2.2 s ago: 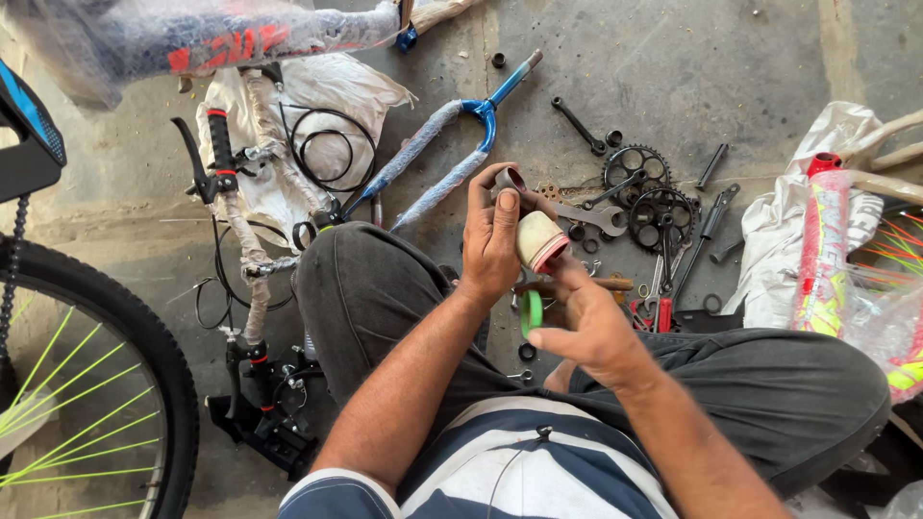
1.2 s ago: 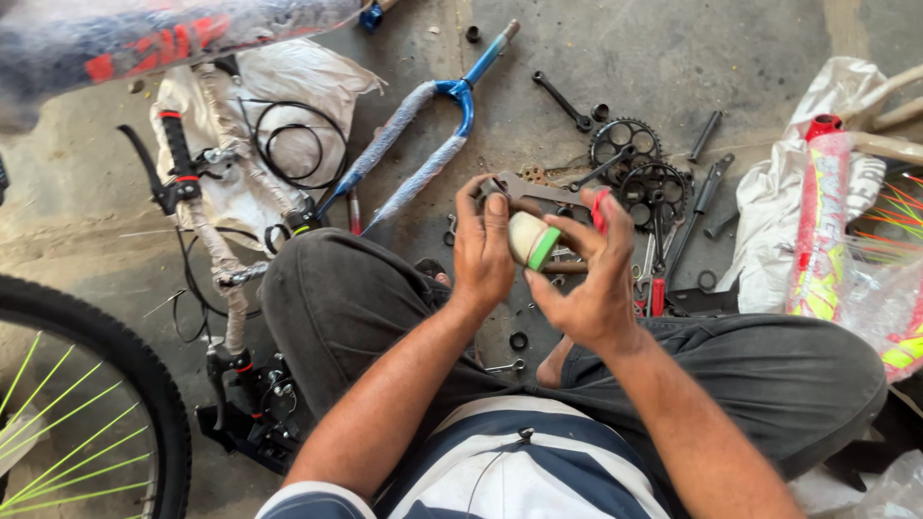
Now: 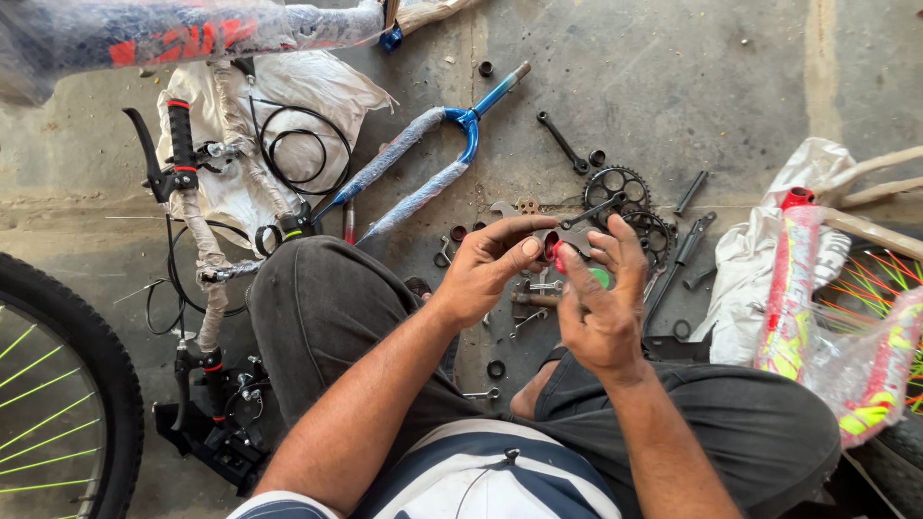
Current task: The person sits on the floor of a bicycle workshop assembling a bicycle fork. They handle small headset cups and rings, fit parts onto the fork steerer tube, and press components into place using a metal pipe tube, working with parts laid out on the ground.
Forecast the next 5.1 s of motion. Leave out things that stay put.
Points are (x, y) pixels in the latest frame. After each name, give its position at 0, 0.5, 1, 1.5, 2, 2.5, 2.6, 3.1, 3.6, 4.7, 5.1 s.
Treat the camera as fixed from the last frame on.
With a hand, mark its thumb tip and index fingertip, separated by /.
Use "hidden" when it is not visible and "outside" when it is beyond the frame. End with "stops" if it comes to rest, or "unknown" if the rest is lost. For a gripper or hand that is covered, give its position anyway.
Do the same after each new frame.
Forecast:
dark metal headset cup: (548, 244) (557, 271) (563, 290) (558, 282) (562, 293) (553, 274) (559, 282) (565, 293) stops
left hand: (534, 243)/(552, 223) (543, 270)/(565, 246) (548, 308)/(570, 273) (547, 304)/(555, 265) (542, 305)/(558, 275) (542, 297)/(542, 263) (542, 303)/(544, 276) (547, 312)/(552, 290) (546, 309)/(551, 285) (549, 311)/(560, 276) (549, 317)/(561, 280)
right hand: (572, 280)/(558, 245) (569, 327)/(624, 278) (562, 343)/(618, 283) (559, 344)/(602, 324) (555, 349)/(616, 284) (558, 354)/(597, 304) (564, 366)/(583, 305) (576, 343)/(581, 306) (576, 350)/(621, 306) (566, 332)/(574, 291) (572, 347)/(618, 306)

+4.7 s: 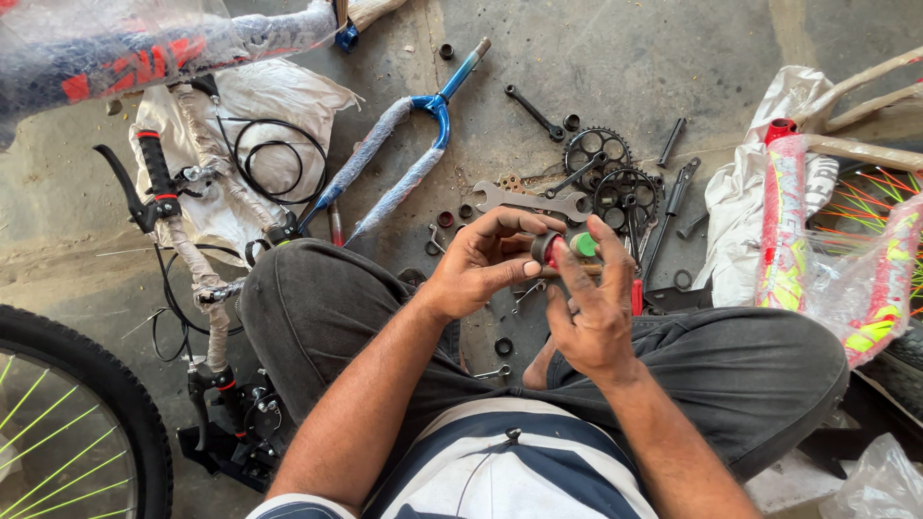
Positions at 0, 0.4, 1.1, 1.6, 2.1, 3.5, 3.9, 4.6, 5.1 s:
dark metal headset cup: (547, 249) (548, 253) (540, 239) (527, 257) (527, 258) (521, 256) (525, 257) (525, 266) (543, 241)
left hand: (534, 268)/(540, 233) (535, 274)/(542, 237) (524, 253)/(541, 218) (520, 227)/(541, 247) (519, 228)/(538, 249) (512, 223)/(528, 248) (520, 223)/(532, 252) (525, 228)/(529, 263) (525, 255)/(539, 229)
right hand: (556, 288)/(555, 246) (563, 301)/(598, 251) (586, 329)/(614, 234) (544, 282)/(535, 266) (532, 306)/(568, 245) (524, 298)/(542, 279) (515, 318)/(563, 251) (526, 321)/(552, 254) (655, 303)/(593, 238)

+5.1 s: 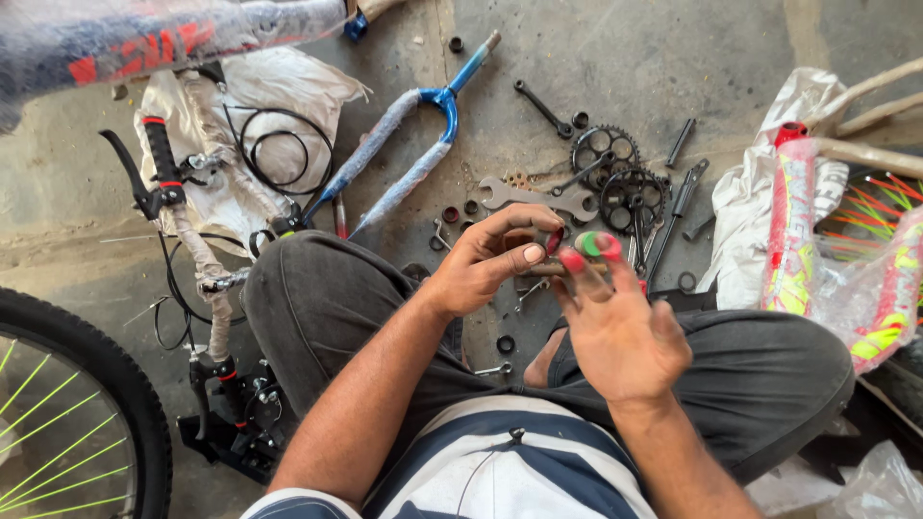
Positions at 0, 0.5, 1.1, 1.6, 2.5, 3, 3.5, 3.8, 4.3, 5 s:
blue bicycle fork with wrapped legs: (440, 98) (440, 98) (440, 98) (440, 98) (440, 98) (440, 98) (453, 88) (486, 45) (631, 57) (558, 133)
dark metal headset cup: (552, 241) (533, 237) (532, 248) (527, 221) (495, 194) hidden hidden hidden hidden hidden
left hand: (534, 254)/(549, 229) (517, 221)/(538, 221) (521, 219)/(543, 245) (520, 230)/(518, 201) (510, 189)/(503, 175) (500, 61)/(480, 20) (544, 18)/(513, 19) outside outside outside
right hand: (666, 307)/(603, 239) (566, 334)/(631, 230) (535, 316)/(564, 254) (675, 302)/(653, 211) (675, 175)/(734, 123) (645, 181)/(698, 133) (608, 154)/(663, 109) (654, 128)/(726, 78) (675, 255)/(790, 167) (554, 220)/(672, 51)

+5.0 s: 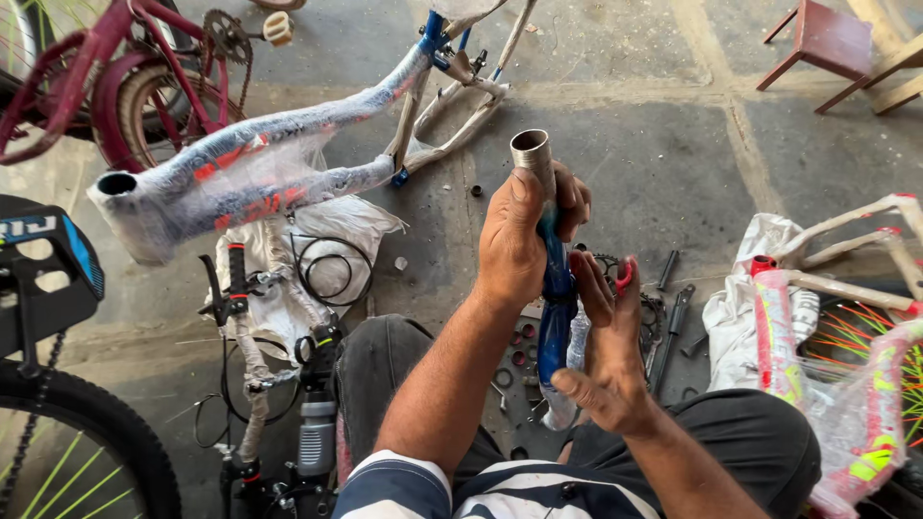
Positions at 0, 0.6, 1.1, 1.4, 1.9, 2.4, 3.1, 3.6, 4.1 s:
blue bicycle fork with wrapped legs: (558, 298) (564, 308) (563, 311) (565, 307) (575, 305) (570, 302) (576, 298) stops
left hand: (517, 179)/(569, 200) (537, 190)/(583, 211) (554, 197)/(585, 210) (569, 197)/(574, 174) (549, 194)/(599, 200) (548, 193)/(597, 186) (578, 197)/(591, 182) (580, 194)/(585, 180) (589, 192)/(616, 183)
right hand: (558, 372)/(633, 256) (539, 387)/(619, 305) (557, 386)/(628, 269) (542, 394)/(606, 291) (621, 347)/(609, 270) (585, 352)/(602, 270) (569, 377)/(634, 268) (576, 380)/(604, 272) (592, 369)/(652, 270)

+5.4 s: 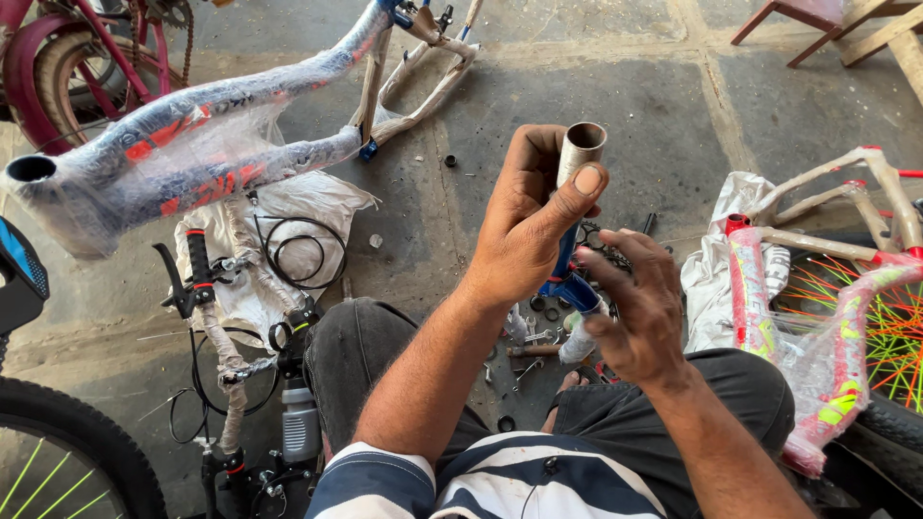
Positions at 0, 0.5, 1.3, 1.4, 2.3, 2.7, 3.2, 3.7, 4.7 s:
left hand: (586, 176)/(582, 150) (601, 182)/(594, 142) (576, 165)/(590, 152) (569, 161)/(581, 150) (596, 190)/(598, 162) (595, 186)/(573, 154) (576, 186)/(610, 151) (584, 189)/(602, 163) (600, 192)/(588, 157)
right hand: (587, 327)/(582, 248) (573, 348)/(610, 239) (583, 353)/(589, 247) (539, 359)/(582, 251) (577, 336)/(626, 237) (596, 335)/(616, 243) (597, 336)/(625, 247) (534, 353)/(590, 257) (555, 349)/(610, 261)

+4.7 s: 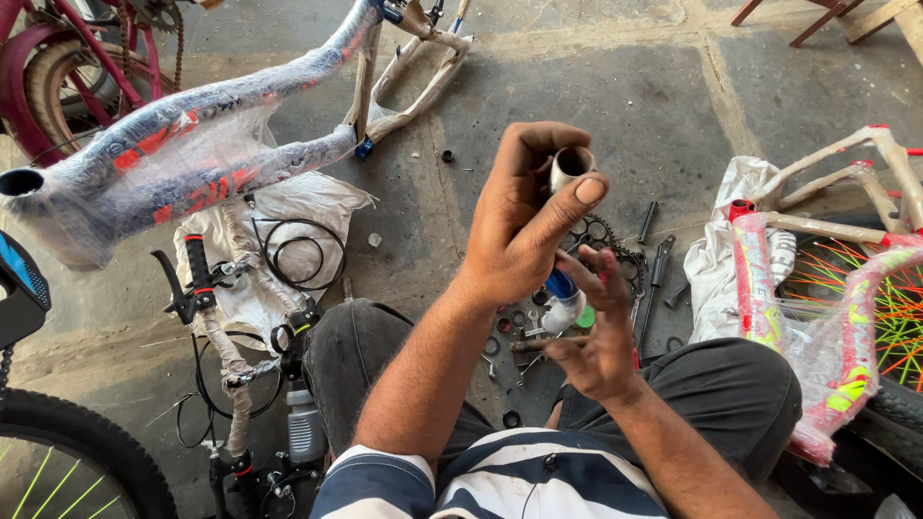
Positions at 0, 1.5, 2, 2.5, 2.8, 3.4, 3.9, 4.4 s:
blue bicycle fork with wrapped legs: (558, 278) (549, 214) (529, 194) (523, 226) (526, 256) (532, 268) (522, 271) (526, 272)
left hand: (593, 185)/(581, 150) (576, 160)/(545, 140) (572, 153)/(528, 160) (537, 235)/(526, 219) (532, 282)/(528, 254) (528, 300)/(536, 271) (529, 302)/(525, 275) (531, 309)/(531, 280)
right hand: (554, 345)/(608, 254) (530, 323)/(581, 237) (676, 301)/(661, 219) (634, 316)/(636, 214) (571, 372)/(579, 255) (576, 396)/(586, 276) (581, 356)/(549, 271) (567, 354)/(557, 269)

